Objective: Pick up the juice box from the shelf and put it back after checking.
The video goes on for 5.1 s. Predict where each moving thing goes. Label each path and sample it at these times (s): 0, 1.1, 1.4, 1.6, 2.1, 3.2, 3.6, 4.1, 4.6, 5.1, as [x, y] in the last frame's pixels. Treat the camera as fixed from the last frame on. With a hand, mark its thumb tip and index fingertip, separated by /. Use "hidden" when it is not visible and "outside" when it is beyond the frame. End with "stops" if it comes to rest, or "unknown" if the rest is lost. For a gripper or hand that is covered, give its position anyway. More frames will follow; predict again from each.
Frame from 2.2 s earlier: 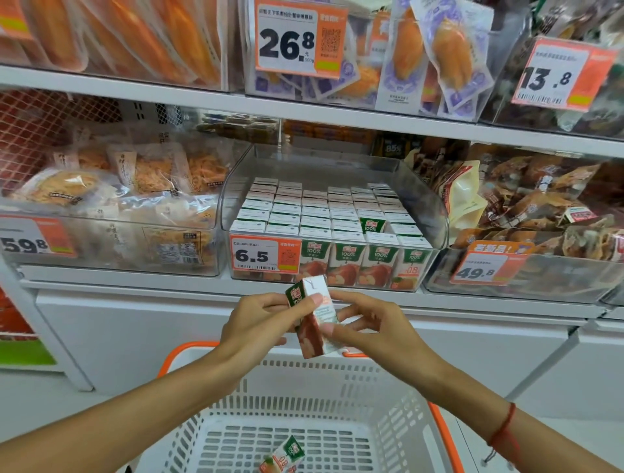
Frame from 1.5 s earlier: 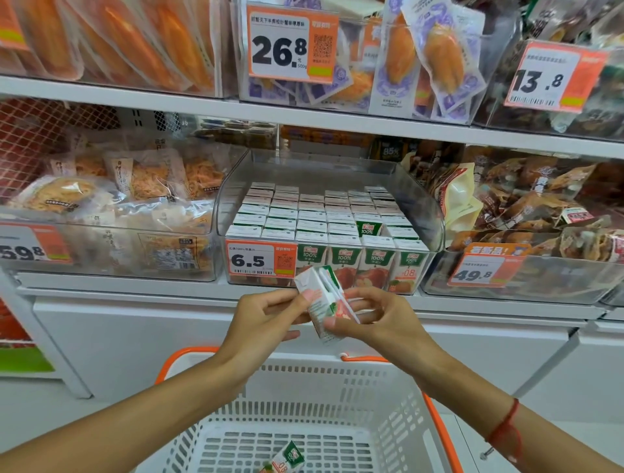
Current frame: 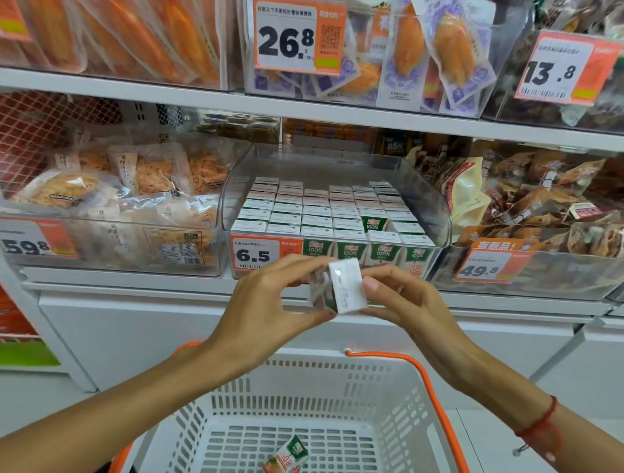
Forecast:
green and white apple juice box: [337, 287] [337, 292] [332, 292] [332, 294] [338, 312] [333, 295] [348, 202] [380, 206] [381, 229] [379, 226]
left hand: [338, 315]/[338, 251] [338, 296]/[332, 266] [325, 285]/[319, 259] [325, 284]/[323, 276] [336, 298]/[329, 333] [322, 283]/[323, 281] [339, 204]/[334, 195] [374, 210]/[385, 185] [377, 228]/[379, 217] [376, 226]/[382, 220]
right hand: [358, 284]/[348, 281] [327, 330]/[348, 247] [348, 339]/[342, 262] [352, 318]/[341, 283] [360, 293]/[345, 301] [348, 306]/[333, 279] [417, 261]/[418, 235] [417, 276]/[414, 239] [417, 278]/[415, 242] [441, 258]/[448, 221]

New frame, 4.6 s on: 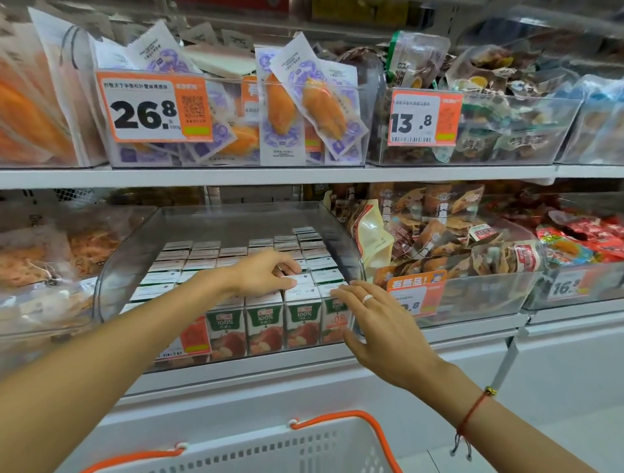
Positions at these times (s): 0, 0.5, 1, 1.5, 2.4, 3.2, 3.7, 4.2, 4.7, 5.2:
green and white apple juice box: [294, 271] [294, 271] [294, 271] [294, 259] [206, 403] [226, 383] [224, 391] [224, 387] [227, 370] [228, 377]
left hand: [295, 281]/[298, 268] [294, 279]/[302, 271] [294, 270]/[290, 258] [301, 259]/[297, 246] [187, 357]/[205, 364] [210, 378]/[222, 360] [216, 382]/[224, 375] [217, 378]/[234, 363] [207, 369]/[210, 359] [216, 370]/[220, 364]
right hand: [340, 331]/[333, 292] [359, 305]/[358, 266] [357, 322]/[357, 278] [356, 322]/[357, 278] [222, 365]/[202, 368] [236, 380]/[227, 360] [224, 432]/[241, 376] [235, 413]/[235, 364] [219, 413]/[244, 357] [241, 387]/[233, 374]

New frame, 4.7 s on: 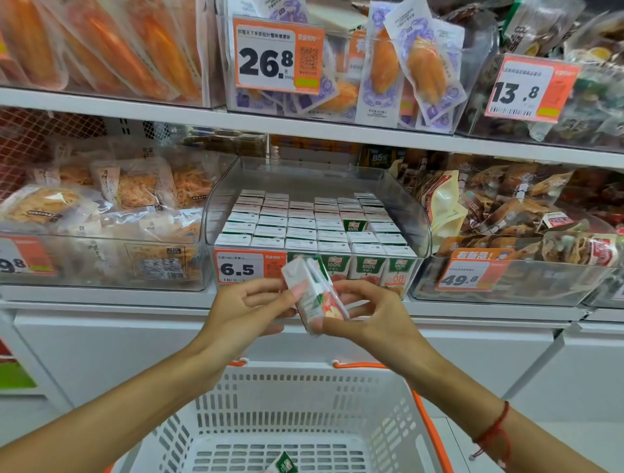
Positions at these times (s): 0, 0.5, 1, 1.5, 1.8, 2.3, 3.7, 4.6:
green and white apple juice box: [315, 295] [312, 301] [314, 306] [312, 291] [312, 293] [312, 298] [321, 309] [350, 235]
left hand: [303, 289]/[297, 286] [305, 294]/[302, 292] [318, 300]/[313, 292] [316, 321]/[309, 258] [316, 317]/[309, 261] [311, 290]/[301, 258] [311, 284]/[306, 293] [344, 231]/[350, 202]
right hand: [308, 326]/[324, 290] [324, 311]/[313, 302] [301, 338]/[321, 300] [335, 294]/[325, 276] [331, 301]/[326, 278] [321, 343]/[320, 260] [329, 331]/[329, 297] [361, 250]/[355, 222]

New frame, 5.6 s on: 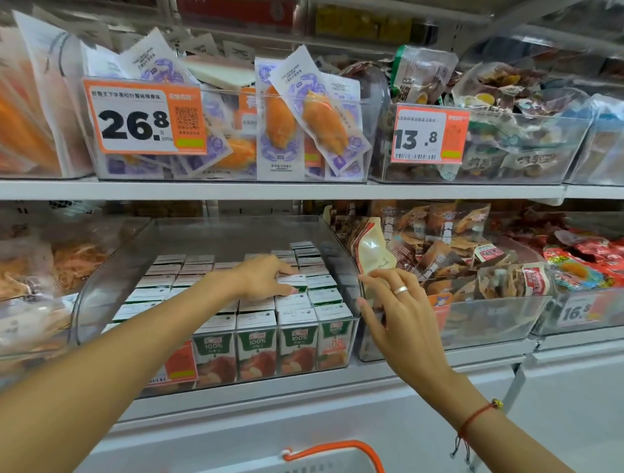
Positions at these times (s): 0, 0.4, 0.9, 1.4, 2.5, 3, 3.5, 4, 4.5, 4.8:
green and white apple juice box: [287, 278] [287, 278] [287, 278] [286, 274] [203, 470] [209, 441] [200, 457] [190, 430] [198, 435] [209, 459]
left hand: [297, 289]/[299, 273] [291, 289]/[296, 279] [288, 274]/[290, 269] [288, 276]/[284, 266] [182, 402]/[198, 385] [190, 432]/[205, 416] [206, 437]/[207, 426] [198, 466]/[193, 379] outside/[203, 388] outside/[216, 397]
right hand: [362, 302]/[366, 282] [362, 303]/[367, 282] [362, 305]/[366, 280] [362, 306]/[366, 281] [207, 408]/[187, 424] [221, 457]/[204, 443] outside/[216, 448] [213, 461]/[221, 411] [220, 463]/[223, 425] outside/[223, 394]

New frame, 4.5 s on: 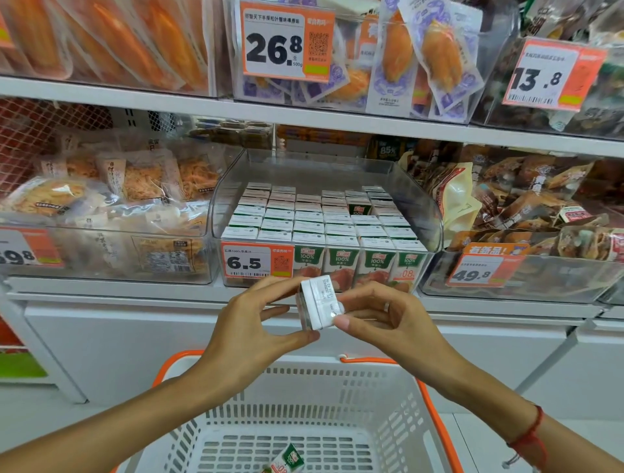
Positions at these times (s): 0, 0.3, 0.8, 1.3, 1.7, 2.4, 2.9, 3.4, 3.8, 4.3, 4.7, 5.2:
green and white apple juice box: [319, 303] [332, 317] [324, 295] [326, 302] [324, 312] [323, 323] [335, 296] [323, 298] [343, 176] [369, 185] [378, 192] [367, 210]
left hand: [316, 337]/[316, 276] [330, 337]/[334, 279] [328, 316]/[326, 280] [315, 301]/[324, 273] [301, 284]/[311, 290] [314, 310]/[321, 326] [322, 299]/[313, 266] [308, 286]/[312, 289] [327, 174]/[318, 168] [369, 186]/[369, 163] [381, 191]/[377, 174] [368, 211]/[364, 208]
right hand: [338, 322]/[332, 303] [339, 345]/[336, 280] [317, 325]/[337, 294] [348, 311]/[344, 268] [340, 323]/[329, 289] [342, 313]/[331, 302] [331, 316]/[335, 290] [344, 313]/[323, 287] [404, 269]/[405, 246] [406, 289]/[405, 251] [405, 287]/[406, 250] [386, 253]/[382, 245]

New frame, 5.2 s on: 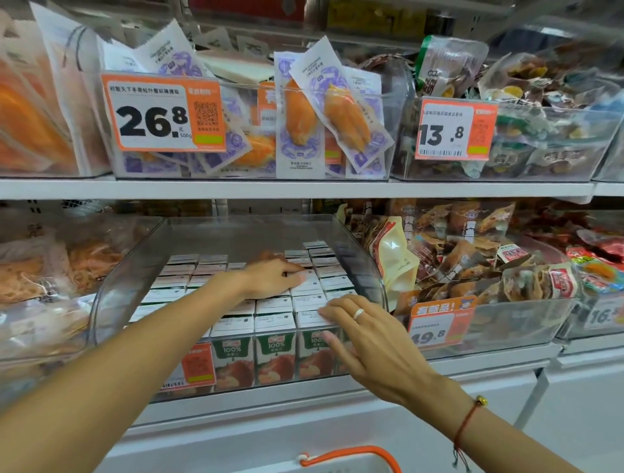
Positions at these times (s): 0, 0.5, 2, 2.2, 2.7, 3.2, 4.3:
green and white apple juice box: hidden [297, 262] [246, 466] [239, 464] [246, 462] outside [241, 451]
left hand: [306, 273]/[304, 268] [298, 261]/[299, 257] [204, 414]/[232, 420] [217, 439]/[235, 422] [231, 459]/[244, 426] outside/[252, 435] [223, 439]/[229, 415]
right hand: [324, 330]/[322, 317] [322, 322]/[314, 308] [242, 427]/[228, 438] [245, 448]/[245, 422] [261, 418]/[265, 443] [253, 458]/[268, 455] [259, 428]/[263, 411]

